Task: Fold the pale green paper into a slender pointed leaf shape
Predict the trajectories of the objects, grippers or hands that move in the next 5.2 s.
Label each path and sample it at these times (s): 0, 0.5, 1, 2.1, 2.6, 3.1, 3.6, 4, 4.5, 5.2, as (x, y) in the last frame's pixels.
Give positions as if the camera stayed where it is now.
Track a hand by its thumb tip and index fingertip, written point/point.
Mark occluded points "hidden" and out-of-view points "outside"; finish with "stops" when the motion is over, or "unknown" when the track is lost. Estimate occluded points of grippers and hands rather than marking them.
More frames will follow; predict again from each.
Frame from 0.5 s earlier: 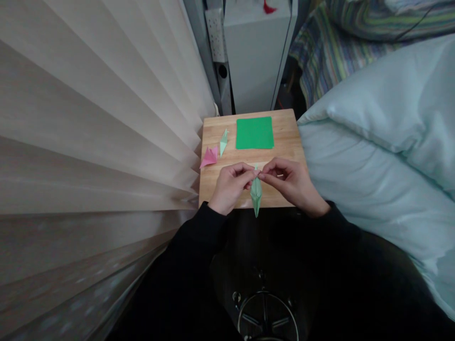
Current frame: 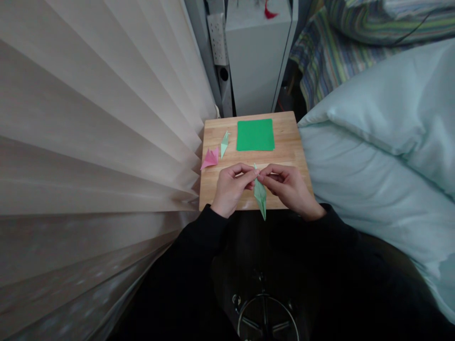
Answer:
left hand: (264, 171)/(257, 176) (263, 169)/(256, 175) (258, 168)/(254, 174) (264, 179)/(257, 180) (256, 173)/(256, 181) (258, 171)/(260, 173) (263, 173)/(254, 175) (263, 176)/(256, 173) (260, 177)/(255, 171) (268, 180)/(262, 178)
right hand: (257, 177)/(260, 182) (255, 177)/(257, 182) (252, 181)/(260, 186) (253, 183)/(257, 185) (253, 188)/(259, 191) (256, 180)/(268, 173) (256, 180)/(260, 174) (257, 177)/(263, 173) (257, 175)/(263, 172) (260, 179)/(264, 177)

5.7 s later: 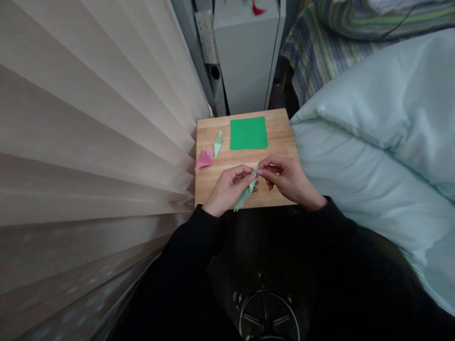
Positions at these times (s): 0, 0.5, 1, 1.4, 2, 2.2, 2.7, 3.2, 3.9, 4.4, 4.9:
pale green folded paper: (247, 191) (245, 194) (248, 195) (250, 195) (251, 194) (253, 192) (248, 187) (252, 185) (263, 195) (259, 196) (251, 198)
left hand: (261, 176)/(257, 178) (259, 180)/(258, 189) (264, 180)/(262, 185) (267, 179)/(264, 182) (268, 178)/(266, 183) (265, 176)/(266, 180) (252, 168)/(251, 164) (253, 169)/(249, 167) (265, 176)/(259, 175) (260, 178)/(256, 180) (249, 177)/(245, 179)
right hand: (254, 172)/(258, 174) (255, 177)/(258, 181) (257, 173)/(260, 177) (258, 172)/(261, 175) (260, 167)/(264, 177) (267, 158)/(265, 167) (247, 174)/(251, 179) (248, 175)/(251, 179) (256, 182)/(257, 181) (251, 181)/(252, 186) (240, 187)/(246, 189)

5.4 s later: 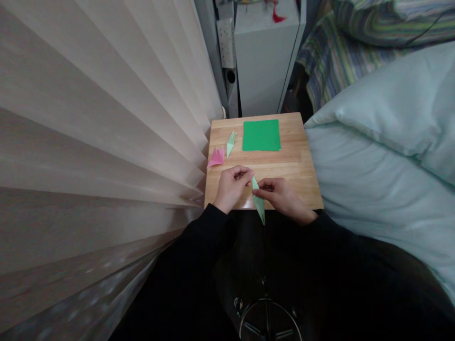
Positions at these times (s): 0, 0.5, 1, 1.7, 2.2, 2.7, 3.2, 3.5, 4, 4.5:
pale green folded paper: (259, 200) (260, 198) (260, 199) (262, 200) (266, 177) (257, 183) (259, 192) (259, 193) (258, 195) (249, 181)
left hand: (257, 172)/(254, 176) (261, 176)/(258, 178) (257, 174)/(255, 178) (255, 175)/(252, 177) (262, 176)/(255, 177) (257, 174)/(251, 174) (261, 176)/(256, 174) (266, 179)/(257, 174) (266, 183)/(260, 177) (253, 171)/(248, 171)
right hand: (252, 191)/(252, 193) (253, 187)/(255, 189) (253, 189)/(253, 191) (253, 191)/(254, 193) (263, 179)/(264, 184) (254, 183)/(250, 182) (258, 174)/(262, 176) (259, 175)/(263, 174) (258, 175)/(264, 180) (255, 182)/(256, 184)

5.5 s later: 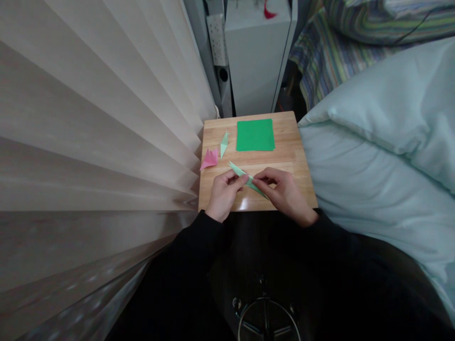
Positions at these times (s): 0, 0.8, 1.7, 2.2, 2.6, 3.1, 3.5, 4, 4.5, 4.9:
pale green folded paper: (248, 181) (251, 172) (252, 179) (251, 181) (252, 177) (252, 174) (251, 178) (250, 174) (250, 173) (249, 179)
left hand: (253, 176)/(248, 178) (250, 172)/(248, 169) (252, 174)/(247, 179) (253, 175)/(248, 182) (249, 172)/(246, 170) (251, 173)/(246, 171) (250, 173)/(243, 173) (247, 173)/(244, 173) (249, 174)/(247, 175) (246, 170)/(249, 175)
right hand: (252, 180)/(253, 186) (253, 178)/(257, 178) (255, 177)/(255, 180) (252, 179)/(254, 183) (252, 180)/(251, 181) (255, 177)/(260, 175) (246, 188)/(252, 179) (252, 181)/(255, 178) (254, 179)/(254, 174) (258, 180)/(254, 180)

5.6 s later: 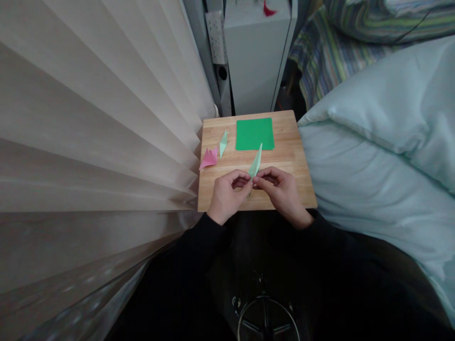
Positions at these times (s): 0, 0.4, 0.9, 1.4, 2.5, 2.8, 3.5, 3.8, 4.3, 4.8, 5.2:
pale green folded paper: (254, 170) (256, 170) (256, 172) (256, 172) (262, 171) (255, 172) (253, 179) (253, 183) (254, 183) (256, 184) (251, 186)
left hand: (256, 183)/(253, 182) (259, 182)/(250, 179) (260, 182)/(253, 181) (250, 184)/(250, 183) (250, 178)/(250, 173) (246, 176)/(246, 177) (252, 180)/(249, 180) (252, 184)/(252, 185) (253, 183)/(250, 181) (254, 187)/(250, 184) (257, 192)/(250, 185)
right hand: (251, 178)/(256, 180) (254, 176)/(257, 179) (255, 177)/(265, 172) (256, 180)/(263, 174) (259, 175)/(258, 176) (259, 174)/(274, 156) (259, 181)/(257, 183) (256, 184)/(254, 185) (252, 190)/(252, 187) (252, 187)/(254, 184) (256, 186)/(256, 187)

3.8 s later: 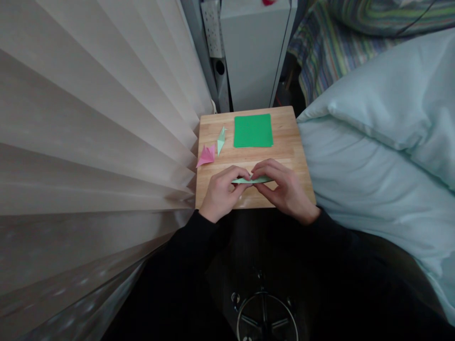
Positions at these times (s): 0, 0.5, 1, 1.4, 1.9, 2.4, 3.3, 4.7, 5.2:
left hand: (250, 182)/(250, 183) (251, 181)/(249, 179) (252, 185)/(248, 182) (255, 190)/(249, 183) (254, 190)/(247, 183) (254, 193)/(251, 187) (253, 189)/(250, 187) (249, 188)/(248, 188) (247, 190)/(244, 191)
right hand: (255, 182)/(252, 183) (250, 188)/(251, 185) (251, 185)/(252, 182) (254, 184)/(254, 185) (255, 191)/(251, 189) (256, 187)/(254, 188) (253, 193)/(253, 191) (259, 187)/(259, 192) (255, 187)/(259, 188)

